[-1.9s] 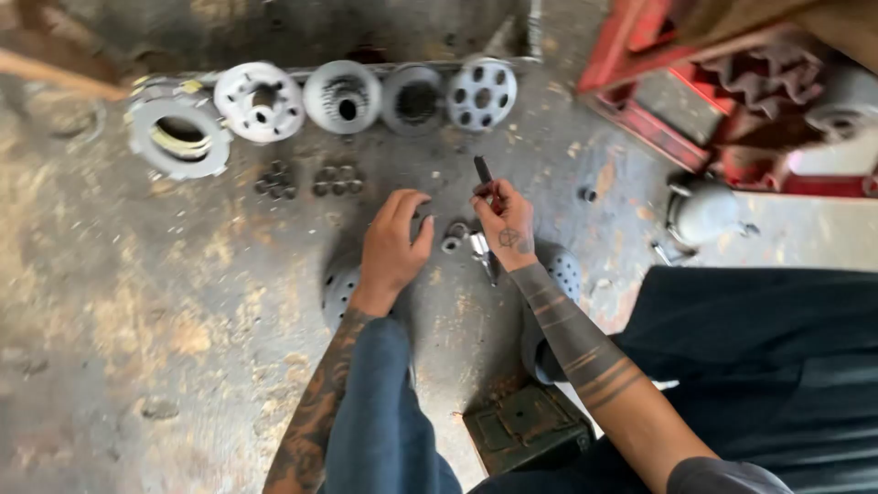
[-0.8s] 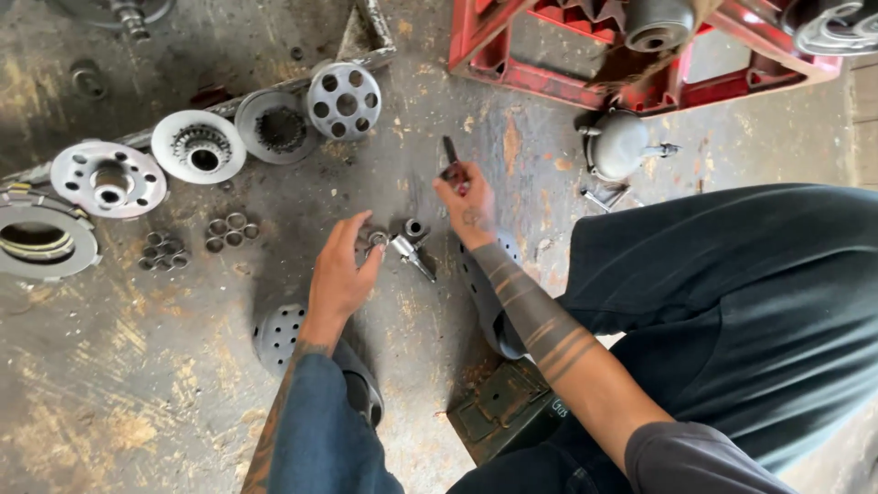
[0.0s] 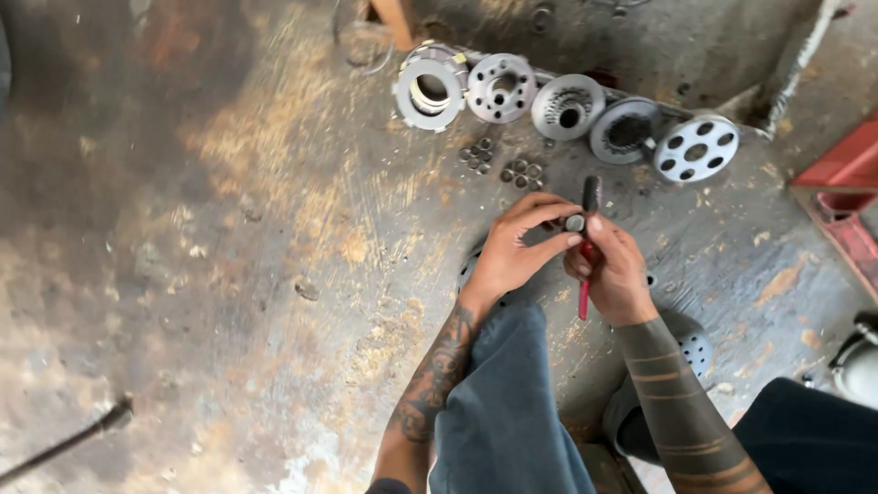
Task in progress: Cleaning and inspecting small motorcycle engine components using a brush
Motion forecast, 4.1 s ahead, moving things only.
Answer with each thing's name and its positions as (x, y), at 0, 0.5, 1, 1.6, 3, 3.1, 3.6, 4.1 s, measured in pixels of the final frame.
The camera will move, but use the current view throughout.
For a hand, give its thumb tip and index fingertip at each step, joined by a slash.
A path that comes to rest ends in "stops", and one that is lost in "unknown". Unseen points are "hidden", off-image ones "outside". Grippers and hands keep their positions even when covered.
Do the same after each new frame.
red-handled brush: (589, 244) (551, 220) (673, 226) outside outside outside outside outside
small round metal cap: (575, 222) (497, 201) (588, 215) hidden hidden hidden hidden hidden
left hand: (578, 239)/(575, 208) (510, 216)/(510, 179) (571, 217)/(582, 166) outside outside outside outside outside
right hand: (596, 217)/(573, 222) (551, 225)/(550, 211) (646, 226)/(635, 206) outside outside outside outside outside

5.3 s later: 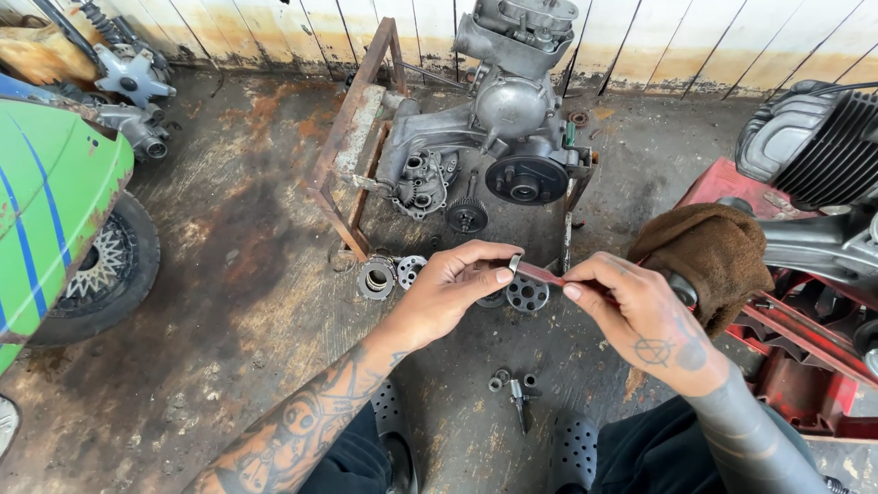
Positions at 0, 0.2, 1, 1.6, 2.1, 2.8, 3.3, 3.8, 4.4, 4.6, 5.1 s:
small round metal cap: (514, 263) (512, 264) (509, 279) (508, 270) (518, 277) (519, 279) (520, 280) (515, 273) (518, 281) (517, 282) (509, 285)
left hand: (505, 279)/(519, 255) (502, 281)/(517, 256) (506, 267)/(516, 288) (500, 281)/(515, 272) (506, 288)/(521, 274) (515, 298)/(520, 273) (518, 295)/(521, 278) (512, 282)/(516, 272) (509, 272)/(519, 265) stops
right hand: (571, 293)/(572, 288) (572, 288)/(571, 290) (565, 283)/(567, 281) (566, 295)/(566, 285) (590, 295)/(572, 298) (584, 298)/(584, 290) (587, 295)/(583, 290) (585, 297)/(581, 293) (571, 297)/(570, 292) stops

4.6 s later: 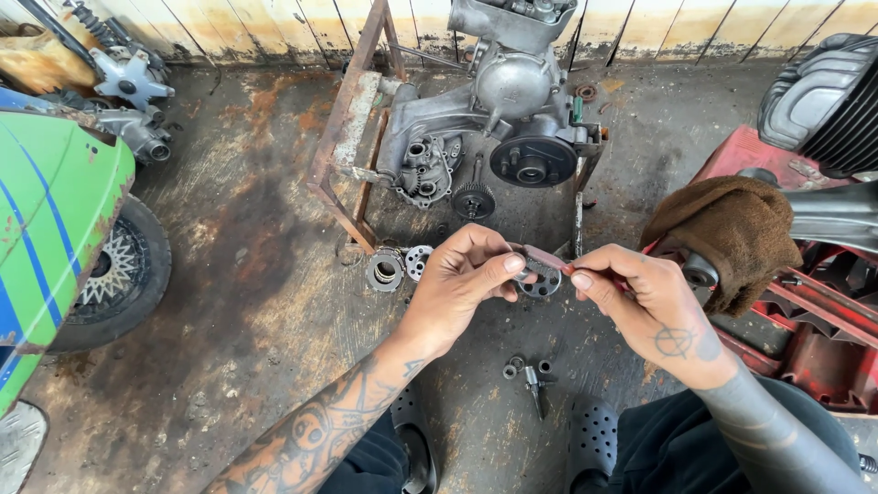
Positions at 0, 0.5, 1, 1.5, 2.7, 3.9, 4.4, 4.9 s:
left hand: (515, 261)/(513, 252) (511, 258)/(515, 252) (508, 253)/(511, 259) (518, 275)/(521, 259) (525, 284)/(530, 259) (517, 276)/(525, 261) stops
right hand: (582, 277)/(573, 284) (577, 280)/(568, 289) (579, 276)/(566, 276) (586, 267)/(577, 270) (583, 275)/(573, 272) (589, 270)/(581, 268) stops

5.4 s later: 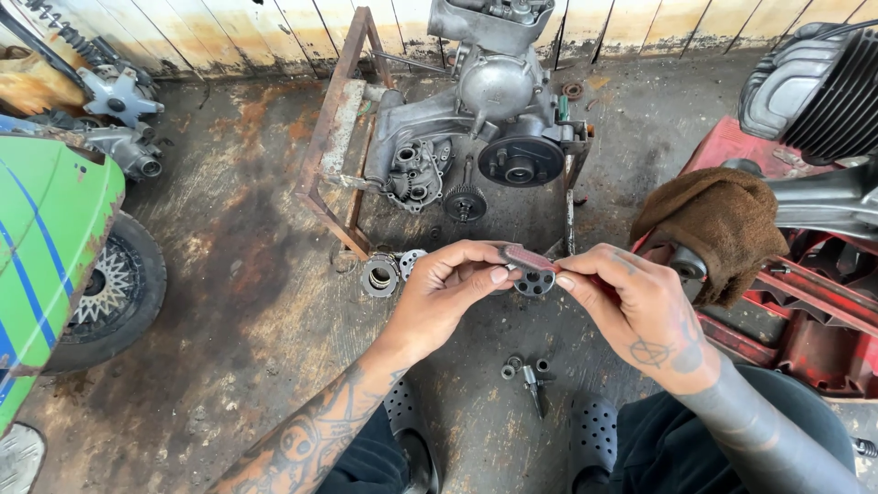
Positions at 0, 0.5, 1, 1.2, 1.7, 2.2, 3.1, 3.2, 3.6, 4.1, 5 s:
red-handled brush: (561, 269) (568, 260) (572, 259) (578, 260) (577, 261) (577, 258) (577, 269) (575, 267) (579, 266) (578, 264) (576, 271)
left hand: (499, 271)/(504, 261) (502, 271)/(506, 259) (497, 264)/(501, 256) (491, 267)/(500, 255) (491, 268)/(504, 261) (498, 275)/(507, 263) (500, 279)/(511, 268) (503, 282)/(513, 266) (504, 286)/(509, 265) stops
right hand: (566, 275)/(558, 273) (570, 265)/(564, 268) (579, 263)/(568, 266) (583, 274)/(585, 261) (582, 275)/(582, 260) (582, 273)/(582, 257) (580, 282)/(580, 268) (578, 283)/(578, 267) (583, 280)/(583, 267) (582, 279)/(581, 266) (580, 284)/(579, 274)

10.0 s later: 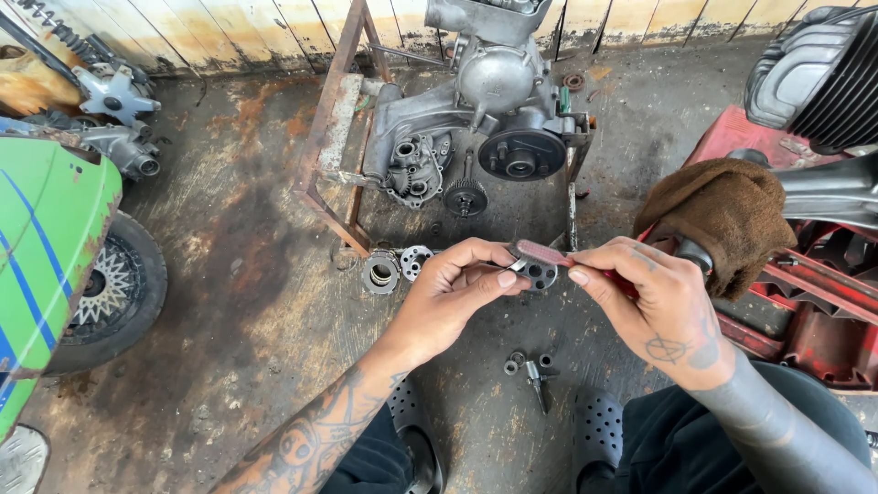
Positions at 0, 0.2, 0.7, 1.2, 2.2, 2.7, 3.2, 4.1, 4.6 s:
small round metal cap: (519, 265) (517, 263) (516, 264) (513, 266) (512, 269) (516, 275) (517, 272) (513, 263) (501, 249)
left hand: (507, 283)/(510, 265) (504, 279)/(509, 264) (506, 279)/(513, 267) (507, 281)/(511, 270) (511, 288)/(514, 250) (517, 297)/(516, 270) (515, 294)/(512, 264) (513, 287)/(511, 258) (491, 263)/(494, 248)

